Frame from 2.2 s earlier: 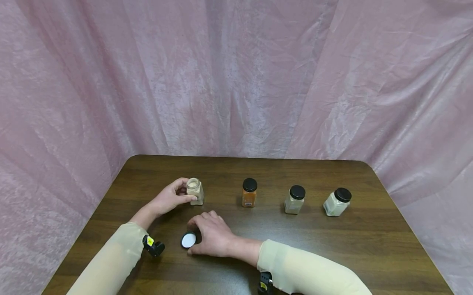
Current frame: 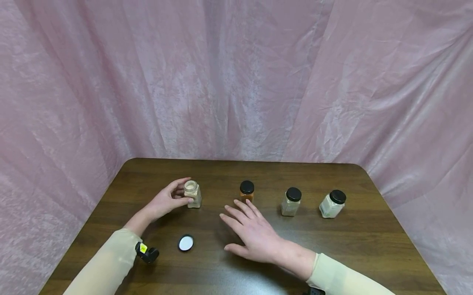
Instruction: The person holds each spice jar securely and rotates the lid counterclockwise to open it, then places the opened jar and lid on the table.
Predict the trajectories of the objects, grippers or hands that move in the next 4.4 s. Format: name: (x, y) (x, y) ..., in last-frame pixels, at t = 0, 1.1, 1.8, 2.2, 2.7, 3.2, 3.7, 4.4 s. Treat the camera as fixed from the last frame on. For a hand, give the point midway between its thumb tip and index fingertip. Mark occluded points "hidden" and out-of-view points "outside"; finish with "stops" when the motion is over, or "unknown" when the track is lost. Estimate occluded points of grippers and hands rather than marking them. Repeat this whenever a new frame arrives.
left hand: (189, 188) (177, 177) (202, 190) (220, 196) (230, 200) (234, 197) (241, 193) (245, 194)
right hand: (221, 229) (243, 215) (255, 204) (258, 201) unknown

